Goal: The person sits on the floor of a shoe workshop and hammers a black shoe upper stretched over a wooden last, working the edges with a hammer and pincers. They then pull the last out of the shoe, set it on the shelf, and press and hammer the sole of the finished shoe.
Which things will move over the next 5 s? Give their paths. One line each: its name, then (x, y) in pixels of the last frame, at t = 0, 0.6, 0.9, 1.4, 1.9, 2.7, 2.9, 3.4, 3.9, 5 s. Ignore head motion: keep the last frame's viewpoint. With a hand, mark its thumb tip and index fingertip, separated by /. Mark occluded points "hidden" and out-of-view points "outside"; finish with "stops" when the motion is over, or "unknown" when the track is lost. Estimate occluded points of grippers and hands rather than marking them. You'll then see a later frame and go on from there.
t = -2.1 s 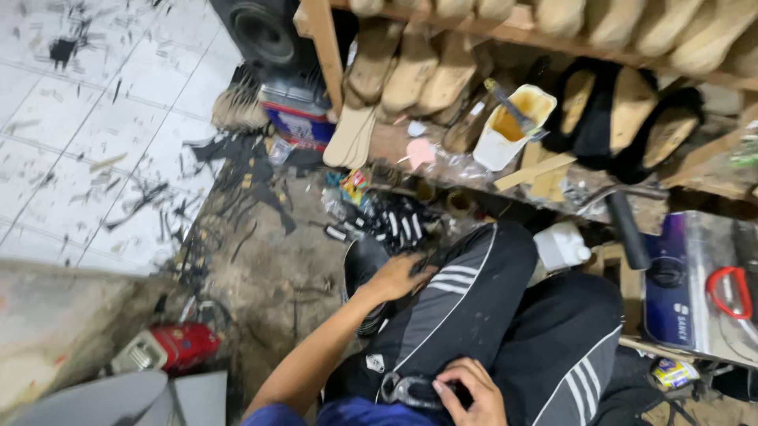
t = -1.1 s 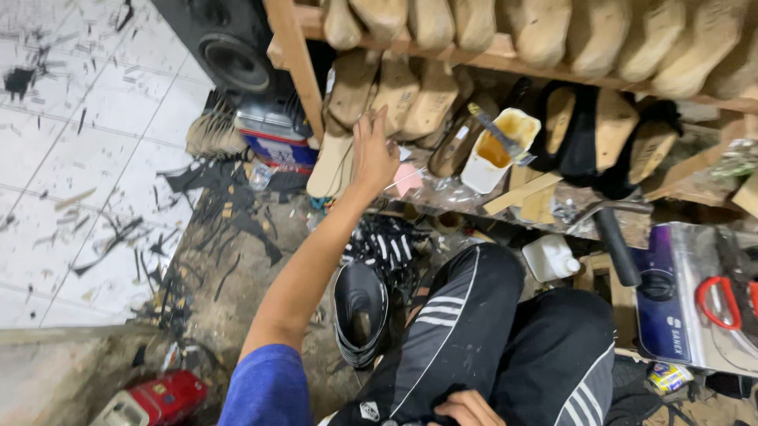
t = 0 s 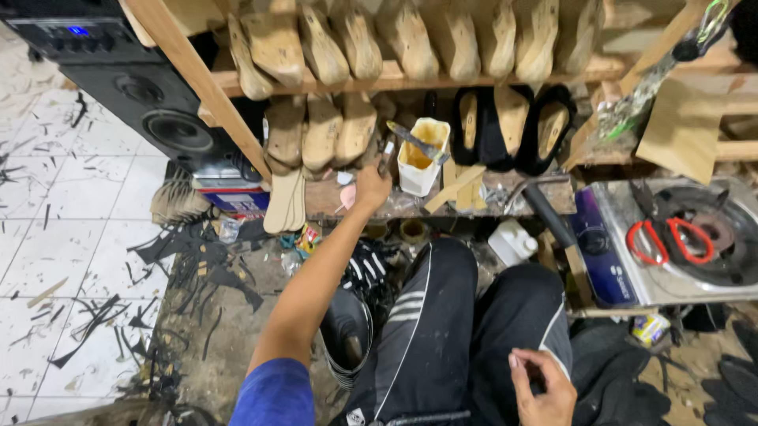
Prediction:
pointed wooden shoe last: (248, 62) (248, 62) (248, 62) (248, 62) (248, 62) (229, 55) (231, 50) (231, 58) (292, 162) (485, 303)
left hand: (391, 166)/(386, 145) (392, 160)/(383, 154) (392, 168)/(386, 159) (265, 71)/(241, 52) (295, 34)/(266, 37) (238, 58)/(208, 46) (251, 59)/(223, 40) (261, 66)/(223, 46) (332, 218)/(293, 199) unknown
right hand: (514, 358)/(520, 354) (508, 354)/(512, 349) (513, 354)/(517, 350) (516, 347)/(520, 343) (513, 340)/(518, 337) (510, 341)/(514, 339) (508, 338)/(512, 336) (507, 342)/(511, 337) (470, 318)/(469, 299) (497, 338)/(508, 296)

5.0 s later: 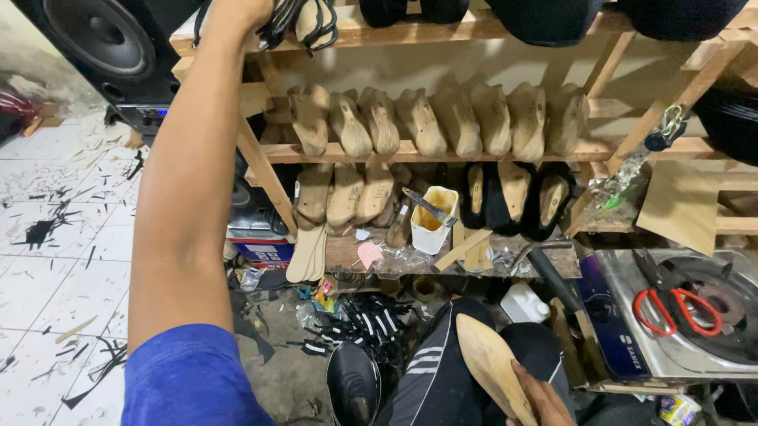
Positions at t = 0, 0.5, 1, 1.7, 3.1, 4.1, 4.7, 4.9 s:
pointed wooden shoe last: (495, 367) (491, 369) (491, 371) (497, 387) (474, 301) (492, 341) (500, 364) (516, 359)
black strappy shoe upper with tan insole: hidden hidden hidden (439, 333) hidden (474, 275) (481, 293) (498, 288)
right hand: (509, 407)/(520, 361) (508, 418)/(511, 358) (504, 424)/(511, 359) outside/(509, 392) (495, 391)/(508, 357) outside/(504, 388) outside/(505, 406) outside/(501, 409)

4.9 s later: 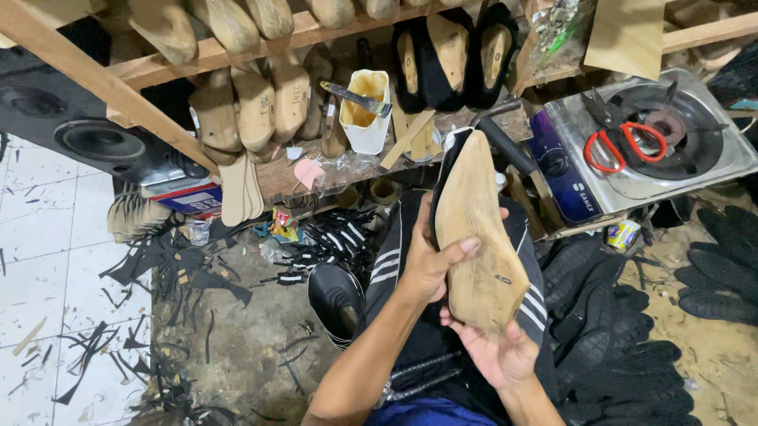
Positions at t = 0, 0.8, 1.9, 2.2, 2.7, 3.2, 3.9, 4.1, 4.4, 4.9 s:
pointed wooden shoe last: (478, 237) (496, 217) (475, 229) (472, 229) (474, 236) (472, 236) (478, 234) (477, 235) (478, 236) (466, 238)
black strappy shoe upper with tan insole: (449, 172) (444, 220) (459, 218) (459, 218) (461, 225) (460, 226) (464, 224) (465, 225) (466, 227) (454, 229)
hammer with black grip: (502, 142) (502, 142) (502, 142) (502, 142) (498, 144) (576, 138) (639, 130) (636, 125) (641, 132) (641, 132)
left hand: (473, 243)/(464, 190) (468, 242)/(510, 209) (428, 240)/(415, 201) (422, 239)/(413, 206) (416, 247)/(409, 214) (413, 245)/(406, 212) (419, 242)/(410, 208) (419, 242)/(411, 209) (419, 246)/(411, 212) (408, 251)/(399, 217)
right hand: (514, 325)/(473, 283) (521, 273)/(543, 242) (515, 268)/(457, 225) (515, 264)/(455, 227) (494, 166)/(512, 132) (575, 163)/(586, 136) (630, 148)/(660, 132) (624, 145)/(662, 114) (506, 130)/(502, 124) (508, 116)/(509, 107)

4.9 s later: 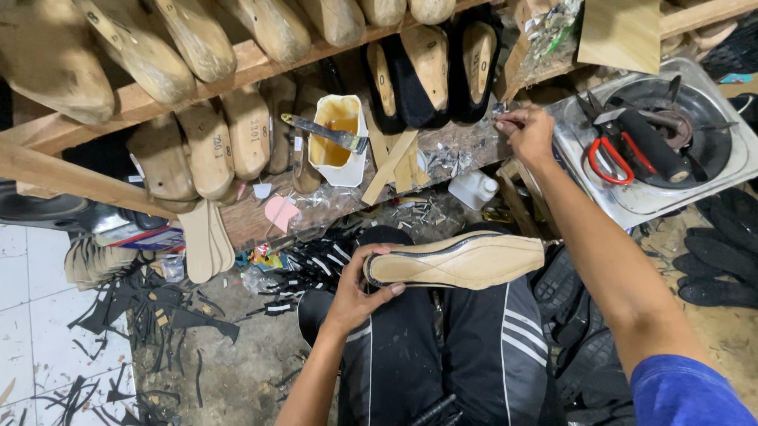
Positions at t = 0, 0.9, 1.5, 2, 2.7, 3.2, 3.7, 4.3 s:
pointed wooden shoe last: (464, 269) (468, 269) (466, 266) (510, 261) (508, 262) (504, 260) (500, 254) (489, 262)
black strappy shoe upper with tan insole: (450, 259) (453, 259) (453, 255) (490, 251) (494, 250) (489, 248) (487, 243) (473, 252)
hammer with black grip: (648, 142) (648, 142) (648, 142) (648, 142) (648, 142) (648, 142) (648, 142) (652, 116)
left hand: (403, 288)/(389, 251) (406, 288)/(393, 251) (425, 277)/(410, 239) (445, 282)/(430, 239) (442, 282)/(427, 240) (435, 282)/(420, 238) (426, 278)/(411, 235) (428, 277)/(415, 239)
right hand: (496, 119)/(497, 109) (460, 134)/(470, 130) (473, 227)/(461, 217) (451, 278)/(445, 263) (426, 263)/(424, 252) (431, 279)/(414, 260) (416, 263)/(409, 245) (641, 136)/(669, 101)

